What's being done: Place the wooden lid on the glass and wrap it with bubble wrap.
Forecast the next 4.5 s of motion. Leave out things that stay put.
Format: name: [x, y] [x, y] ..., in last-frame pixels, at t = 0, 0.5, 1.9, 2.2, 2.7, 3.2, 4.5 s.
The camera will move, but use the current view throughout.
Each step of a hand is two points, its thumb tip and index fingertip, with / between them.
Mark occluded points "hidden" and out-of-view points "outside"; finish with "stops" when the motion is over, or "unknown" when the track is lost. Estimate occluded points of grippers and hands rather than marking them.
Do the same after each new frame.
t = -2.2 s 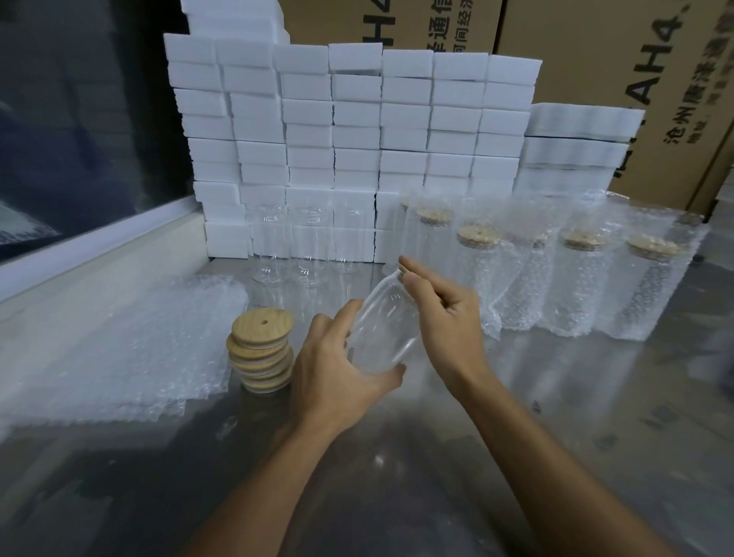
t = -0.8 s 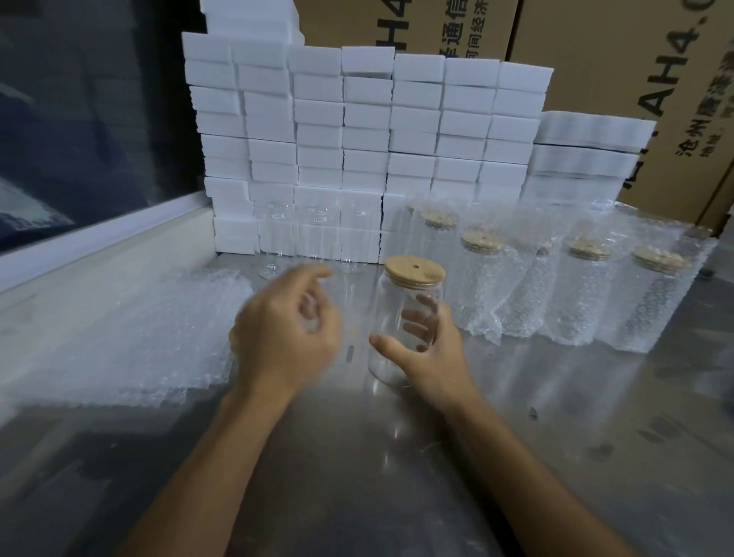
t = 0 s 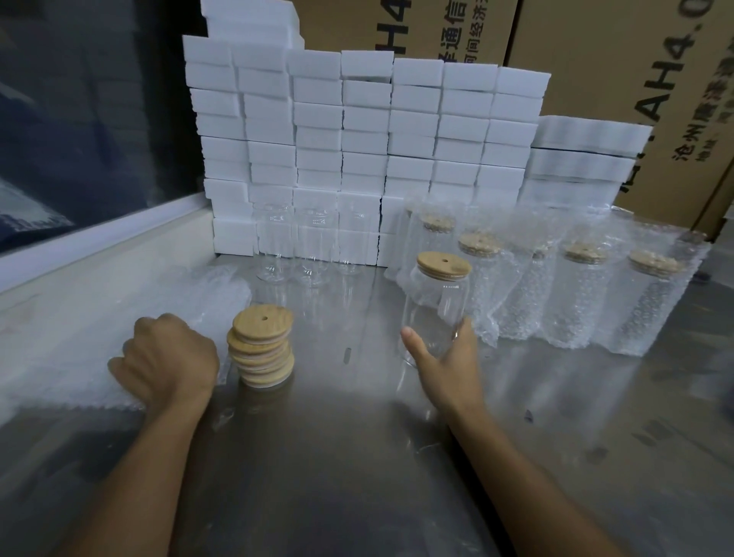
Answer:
clear drinking glass: [434, 317] [442, 317] [442, 317] [442, 317] [439, 314] [424, 315] [401, 302]
round wooden lid: [444, 265] [452, 263] [452, 263] [452, 263] [447, 261] [432, 261] [447, 250]
bubble wrap bag: [155, 322] [354, 286] [356, 288] [359, 292] [383, 313] [377, 317] [343, 294]
left hand: [171, 340]/[173, 345] [314, 287]/[318, 288] [380, 328]/[377, 321] [355, 330]/[368, 327] [325, 344]/[356, 335] [350, 360]/[369, 315] [344, 352]/[345, 277]
right hand: [402, 330]/[445, 313] [377, 309]/[339, 336] [369, 339]/[359, 325] [363, 328]/[357, 323] [415, 311]/[467, 283] [400, 338]/[439, 305] [355, 333]/[384, 291]

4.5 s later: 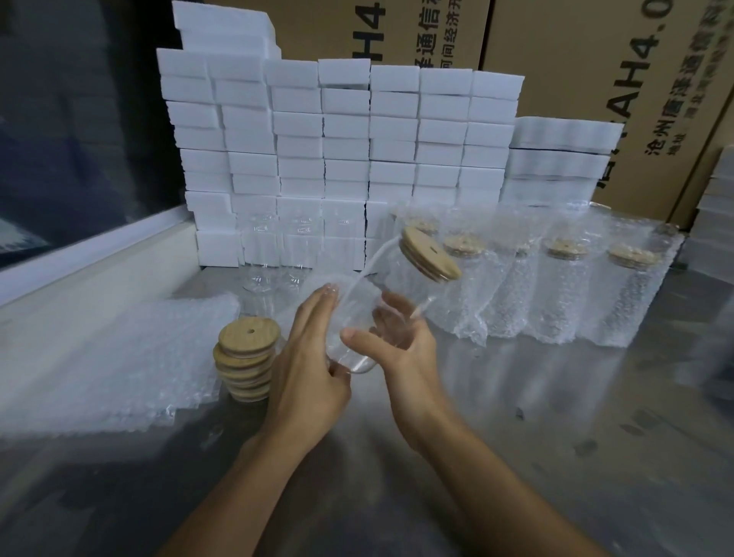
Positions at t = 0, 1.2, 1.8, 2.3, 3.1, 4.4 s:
clear drinking glass: [388, 308] [345, 328] [354, 339] [364, 355] [371, 362] [406, 285]
round wooden lid: [430, 254] hidden [372, 347] [367, 300] [376, 298] [410, 245]
bubble wrap bag: [327, 304] [324, 314] [374, 324] [368, 344] [371, 368] [408, 272]
left hand: [333, 361]/[331, 285] [354, 375]/[381, 292] [362, 340]/[373, 292] [404, 358]/[356, 301] [391, 347]/[388, 307] [357, 354]/[328, 325]
right hand: [342, 341]/[371, 297] [357, 356]/[380, 326] [416, 312]/[403, 332] [436, 276]/[416, 293] [372, 292]/[376, 284] [379, 307]/[427, 297]

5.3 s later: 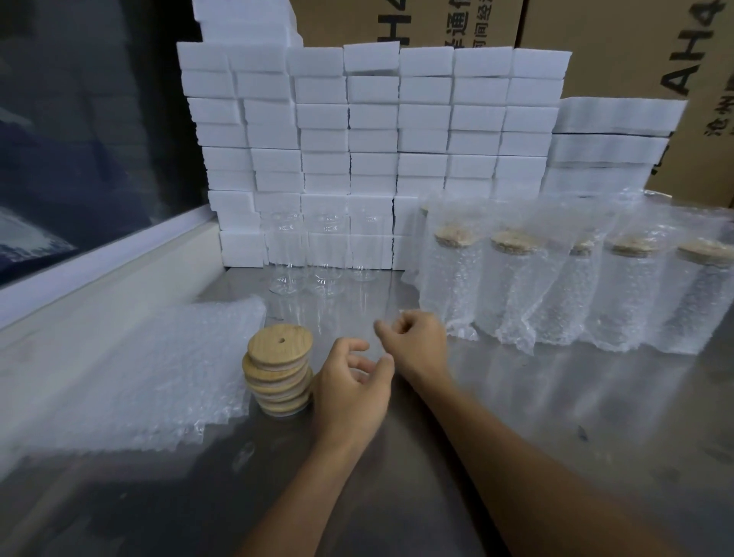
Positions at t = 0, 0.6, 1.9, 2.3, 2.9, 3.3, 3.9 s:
clear drinking glass: [327, 253] [327, 253] [393, 311] [398, 331] [403, 308] [394, 336] [430, 366]
round wooden lid: [280, 343] [280, 343] [280, 343] [295, 344] [418, 371] [453, 340] [479, 337]
left hand: [389, 356]/[373, 348] [384, 363]/[385, 362] [365, 326]/[367, 331] [311, 343]/[284, 326] [417, 359]/[403, 311] [446, 407]/[359, 308] [437, 409]/[416, 312]
right hand: [381, 325]/[395, 342] [319, 288]/[356, 268] [372, 351]/[403, 313] [384, 369]/[417, 327] [403, 354]/[413, 378] [457, 320]/[431, 317] [480, 314]/[466, 318]

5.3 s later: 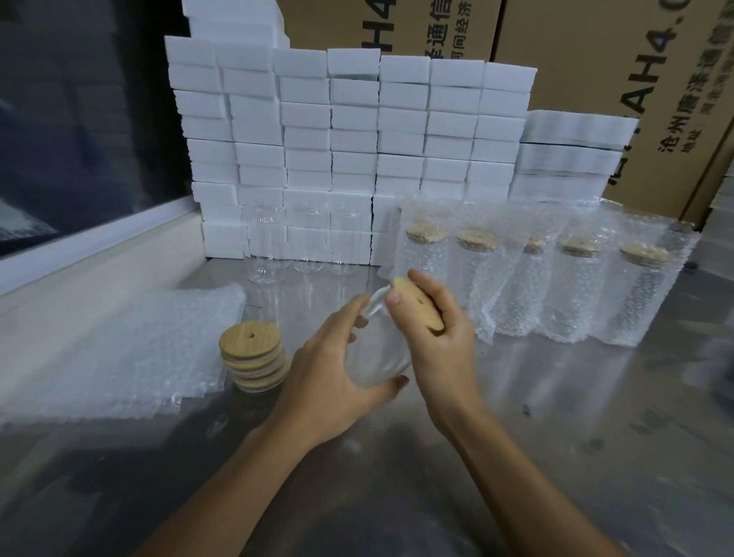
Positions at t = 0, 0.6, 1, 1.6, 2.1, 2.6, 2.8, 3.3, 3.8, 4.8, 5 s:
clear drinking glass: [381, 339] [378, 340] [406, 324] [437, 310] stops
round wooden lid: [417, 304] [385, 279] [413, 268] [443, 265] stops
bubble wrap bag: [138, 350] [138, 350] [151, 338] [249, 320] [316, 333] [351, 334] [324, 299] [316, 282] [348, 303] [351, 295] [358, 309]
left hand: [411, 386]/[378, 294] [319, 316]/[327, 285] [187, 351]/[163, 351] [232, 262]/[235, 273] [347, 303]/[323, 311] [345, 321]/[345, 311] [320, 287]/[321, 272] [248, 270]/[243, 262] [379, 327]/[366, 316] [302, 330]/[332, 329] [334, 331]/[341, 326]
right hand: [386, 299]/[403, 271] [343, 350]/[384, 302] [373, 342]/[423, 305] [364, 324]/[376, 308] [351, 339]/[354, 350] [361, 323]/[372, 347] [387, 309]/[366, 332] [368, 318]/[369, 330] [361, 339]/[376, 350] [408, 304]/[413, 318] [405, 313]/[464, 284]

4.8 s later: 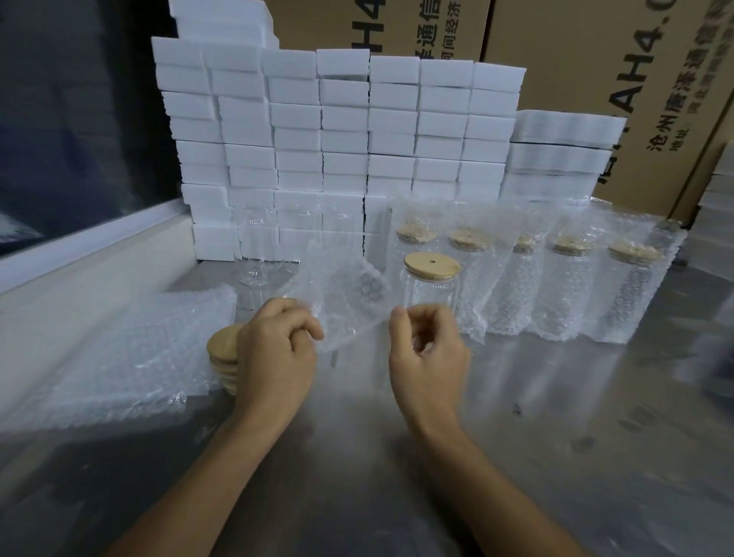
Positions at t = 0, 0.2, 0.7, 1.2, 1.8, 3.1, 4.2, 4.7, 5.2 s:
clear drinking glass: [427, 304] [425, 314] [440, 285] [400, 295] [334, 316] [358, 334] [323, 330] [345, 331] [378, 331]
round wooden lid: [432, 265] [431, 264] [499, 239] [470, 269] [369, 312] [372, 339] [302, 266] [340, 271] [379, 275]
bubble wrap bag: [338, 296] [346, 311] [341, 319] [312, 303] [301, 306] [385, 325] [327, 321] [345, 319] [384, 314]
left hand: [292, 332]/[321, 331] [324, 333]/[330, 328] [305, 343]/[319, 308] [336, 346]/[331, 286] [314, 353]/[311, 281] [377, 345]/[353, 275] [351, 306]/[318, 272] [373, 321]/[345, 285] [383, 361]/[338, 296]
right hand: [397, 305]/[402, 318] [395, 314]/[454, 284] [414, 293]/[422, 282] [371, 310]/[380, 294] [343, 342]/[342, 305] [444, 292]/[401, 311] [341, 366]/[343, 315] [326, 374]/[336, 319] [355, 383]/[366, 331]

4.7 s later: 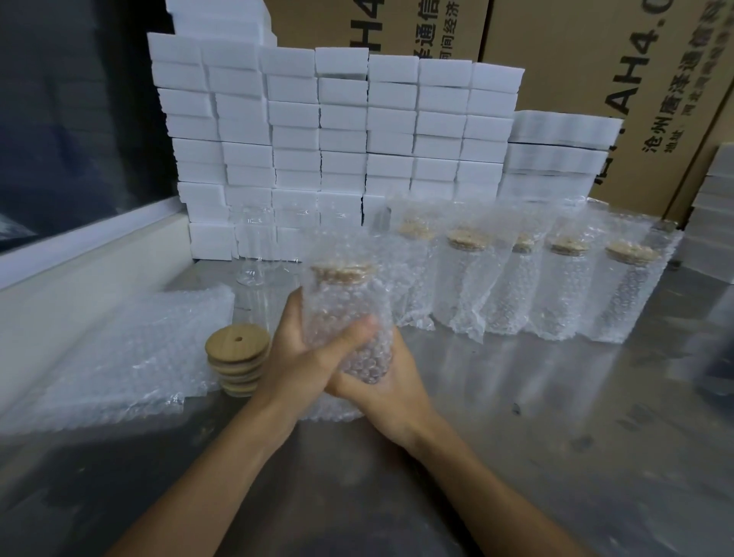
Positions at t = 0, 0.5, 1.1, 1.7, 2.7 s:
clear drinking glass: [346, 331] [379, 331] [617, 315] [646, 318] [646, 318]
round wooden lid: [342, 271] [381, 275] [636, 272] [670, 271] [670, 271]
bubble wrap bag: [346, 319] [385, 314] [636, 304] [662, 308] [662, 308]
left hand: [375, 321]/[346, 285] [384, 361]/[339, 296] [361, 364]/[345, 336] [355, 359]/[345, 337] [340, 345]/[340, 348]
right hand: [326, 374]/[336, 319] [355, 384]/[366, 331] [567, 340]/[627, 342] [599, 337]/[693, 352] [346, 322]/[368, 310]

